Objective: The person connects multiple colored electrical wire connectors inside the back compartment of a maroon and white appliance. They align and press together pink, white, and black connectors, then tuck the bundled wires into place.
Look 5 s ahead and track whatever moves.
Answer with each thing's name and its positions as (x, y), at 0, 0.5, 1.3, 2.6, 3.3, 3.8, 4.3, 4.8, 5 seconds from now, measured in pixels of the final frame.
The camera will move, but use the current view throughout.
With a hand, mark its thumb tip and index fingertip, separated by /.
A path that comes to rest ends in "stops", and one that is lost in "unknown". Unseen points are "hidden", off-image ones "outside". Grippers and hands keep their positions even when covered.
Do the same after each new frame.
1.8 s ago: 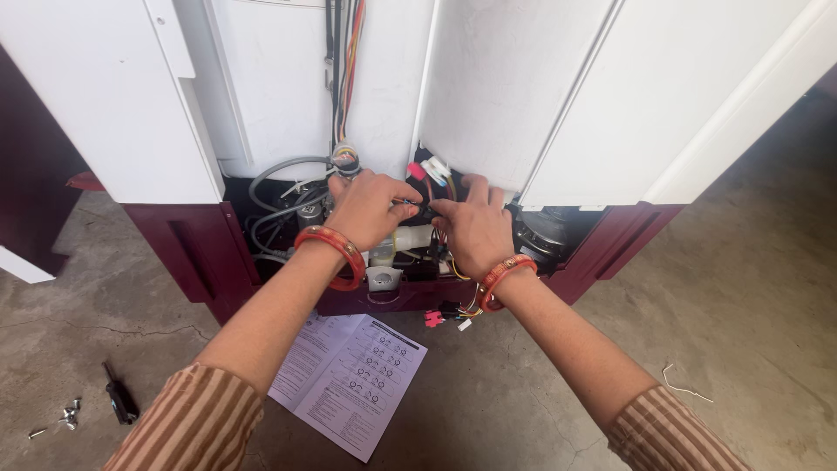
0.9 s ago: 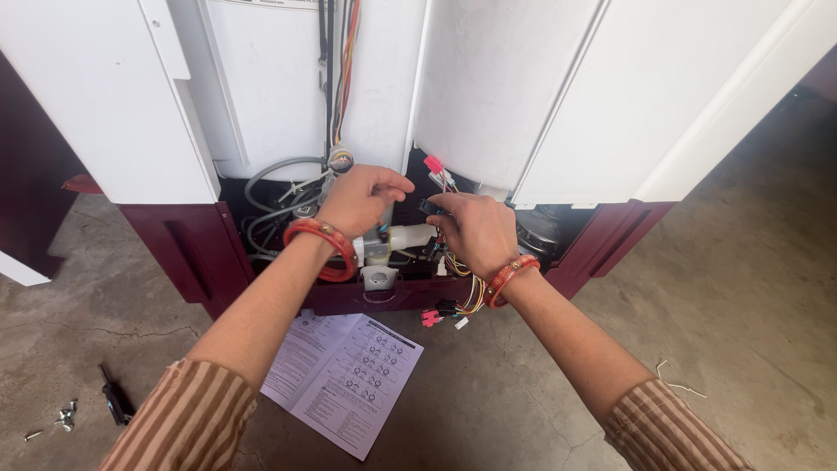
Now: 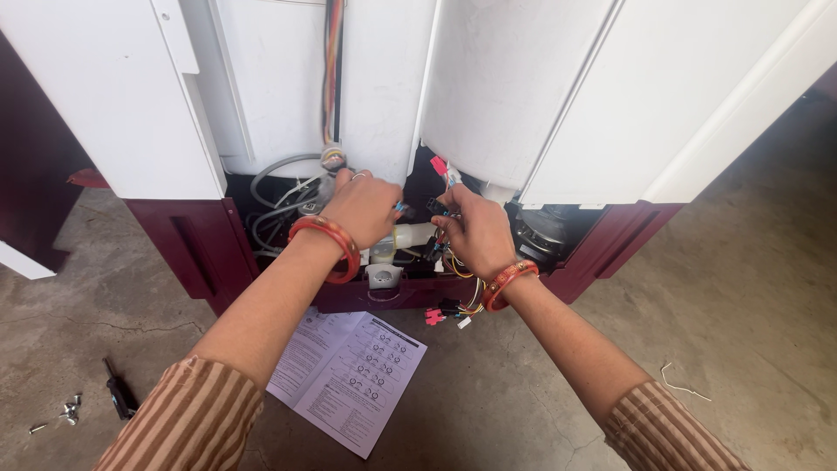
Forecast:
multicolored wire harness with clear plastic sleeve: (333, 158) (347, 160) (341, 161) (336, 163) (349, 168) (359, 170) (373, 150) (387, 148) (388, 146)
left hand: (394, 215)/(389, 214) (408, 206)/(408, 206) (413, 205)/(404, 208) (410, 193)/(396, 210) (421, 191)/(412, 208) (433, 186)/(416, 203) (370, 220)/(377, 220) (370, 231)/(380, 223) (377, 228)/(385, 218)
right hand: (435, 218)/(447, 201) (435, 223)/(439, 207) (432, 224)/(436, 208) (427, 217)/(430, 205) (438, 224)/(436, 201) (460, 259)/(434, 238) (453, 236)/(442, 224) (448, 223)/(449, 211) (447, 234)/(448, 212)

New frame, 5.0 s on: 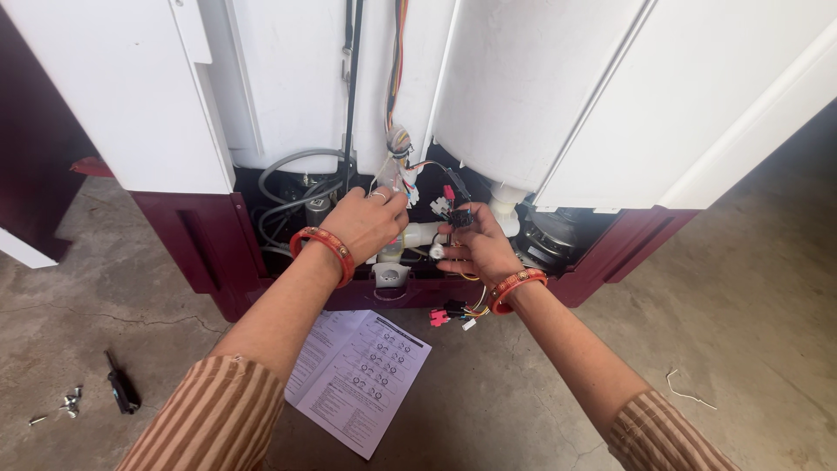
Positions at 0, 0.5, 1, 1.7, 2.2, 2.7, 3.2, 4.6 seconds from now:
multicolored wire harness with clear plastic sleeve: (399, 143) (403, 143) (413, 143) (413, 143) (411, 145) (418, 153) (405, 150) (395, 139)
wire bundle with pink, white and black connectors: (455, 235) (457, 237) (454, 240) (462, 241) (473, 235) (467, 245) (462, 255) (439, 262)
left hand: (385, 226)/(393, 215) (392, 234)/(399, 227) (373, 253)/(381, 245) (446, 246)/(433, 228) (404, 227)/(390, 202) (428, 222)/(420, 220) (417, 218)/(415, 217) (410, 205)/(411, 199)
right hand: (456, 233)/(458, 211) (443, 241)/(461, 209) (445, 227)/(466, 204) (456, 238)/(476, 203) (456, 229)/(479, 204) (462, 235)/(490, 224) (455, 242)/(482, 217) (437, 221)/(432, 209)

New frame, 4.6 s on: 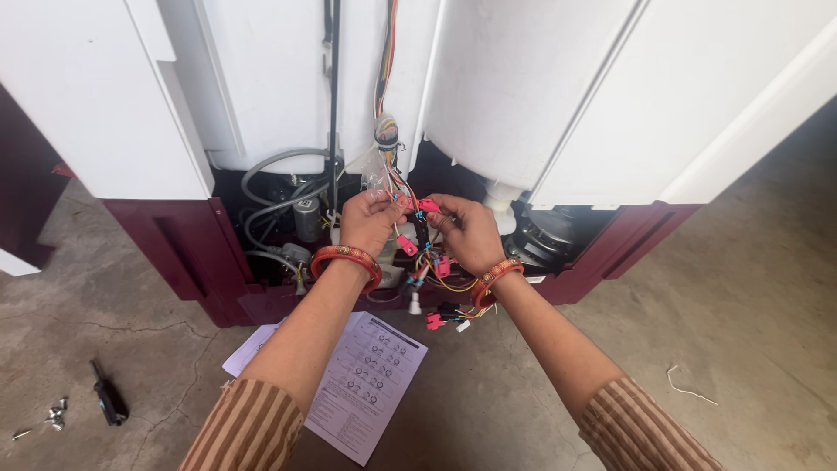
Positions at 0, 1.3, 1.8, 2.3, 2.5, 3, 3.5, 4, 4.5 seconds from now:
multicolored wire harness with clear plastic sleeve: (387, 133) (431, 133) (401, 131) (402, 132) (403, 131) (398, 130) (392, 130) (392, 135) (394, 139)
wire bundle with pink, white and black connectors: (435, 262) (463, 264) (452, 260) (455, 265) (458, 265) (454, 261) (455, 262) (454, 266) (450, 271)
left hand: (404, 202)/(406, 196) (460, 210)/(434, 191) (422, 193)/(417, 184) (429, 184)/(421, 183) (437, 188)/(420, 185) (436, 181)/(419, 184) (428, 188)/(412, 184) (429, 190)/(414, 186) (429, 198)/(413, 197)
right hand: (432, 219)/(427, 206) (458, 212)/(462, 203) (454, 218)/(464, 206) (462, 202)/(461, 204) (468, 198)/(461, 199) (463, 196)/(456, 206) (454, 197)/(451, 211) (449, 203)/(455, 220) (447, 205)/(449, 223)

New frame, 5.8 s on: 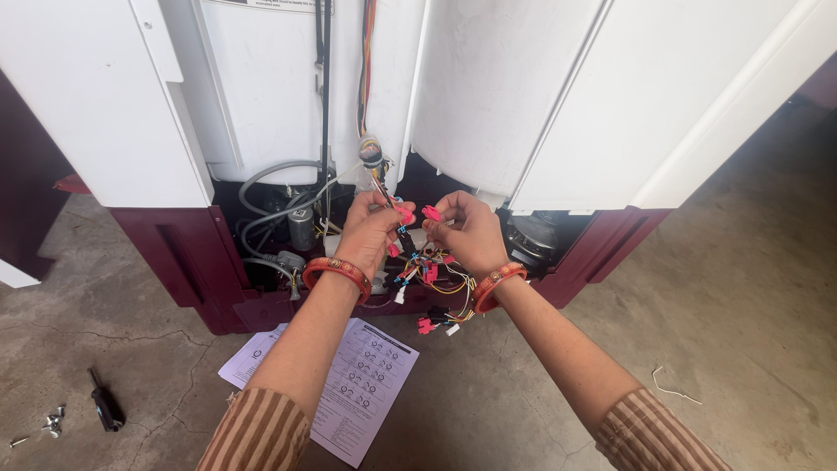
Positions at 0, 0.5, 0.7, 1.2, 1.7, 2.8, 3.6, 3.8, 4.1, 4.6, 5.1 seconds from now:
multicolored wire harness with clear plastic sleeve: (370, 153) (378, 151) (376, 152) (379, 151) (381, 156) (372, 158) (376, 158) (378, 159) (387, 158) (382, 157) (388, 163)
left hand: (402, 213)/(385, 200) (406, 210)/(393, 196) (404, 209)/(392, 195) (407, 214)/(392, 203) (405, 216)/(392, 203) (402, 203)/(380, 202) (407, 206)/(385, 205) (406, 209)/(385, 206) (413, 212)/(391, 209) (410, 206)/(392, 205) (415, 213)/(400, 211)
right hand: (427, 222)/(436, 217) (428, 221)/(429, 214) (426, 221)/(430, 211) (424, 226)/(429, 222) (423, 230)/(426, 230) (433, 224)/(437, 205) (426, 221)/(434, 202) (426, 222)/(431, 200) (428, 223)/(439, 202) stops

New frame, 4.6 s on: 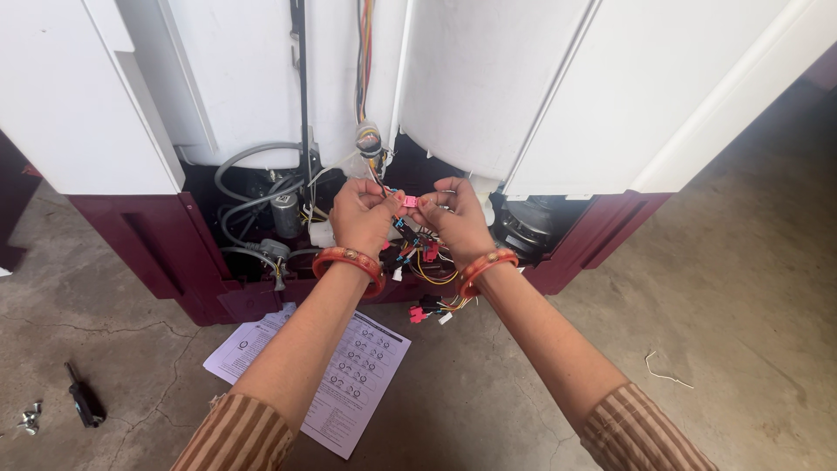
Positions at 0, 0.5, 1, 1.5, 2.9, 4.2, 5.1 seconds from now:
multicolored wire harness with clear plastic sleeve: (369, 140) (375, 147) (379, 138) (384, 154) (356, 141) (359, 133) (337, 125)
wire bundle with pink, white and black connectors: (429, 256) (435, 259) (433, 252) (434, 262) (424, 256) (411, 253) (410, 250)
left hand: (399, 192)/(380, 192) (404, 200)/(388, 198) (392, 199)/(382, 203) (397, 239)/(397, 226) (398, 236)/(406, 232) (383, 221)/(393, 222) (396, 211)/(384, 206)
right hand: (426, 201)/(436, 185) (427, 205)/(435, 189) (431, 200)/(437, 196) (450, 212)/(452, 202) (427, 227)/(430, 220) (429, 229)/(432, 223) (423, 224)/(414, 215)

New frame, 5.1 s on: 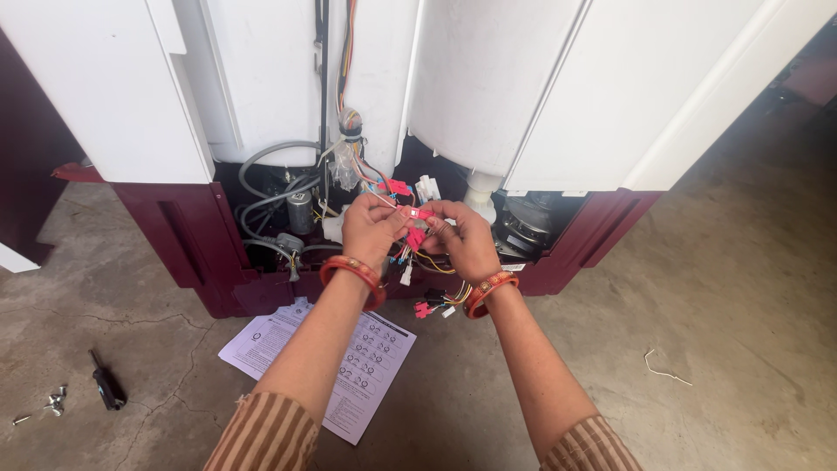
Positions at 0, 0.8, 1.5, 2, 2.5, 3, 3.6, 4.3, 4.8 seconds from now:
multicolored wire harness with clear plastic sleeve: (351, 126) (352, 128) (348, 131) (346, 135) (351, 127) (342, 127) (360, 130) (373, 153) (374, 154)
wire bundle with pink, white and black connectors: (418, 243) (411, 245) (411, 245) (415, 248) (414, 241) (413, 237) (416, 240) (401, 260) (403, 263)
left hand: (405, 208)/(394, 202) (392, 205)/(392, 209) (396, 211)/(393, 213) (399, 223)/(396, 221) (399, 201)/(401, 205) (383, 230)/(384, 223) (392, 237)/(391, 235) (369, 264)/(378, 248) (385, 297)/(379, 264)
right hand: (431, 218)/(422, 211) (415, 228)/(423, 218) (423, 219)/(427, 213) (422, 225)/(428, 218) (423, 224)/(425, 210) (427, 210)/(425, 195) (437, 215)/(439, 208) (426, 240)/(423, 232) (459, 249)/(453, 243)

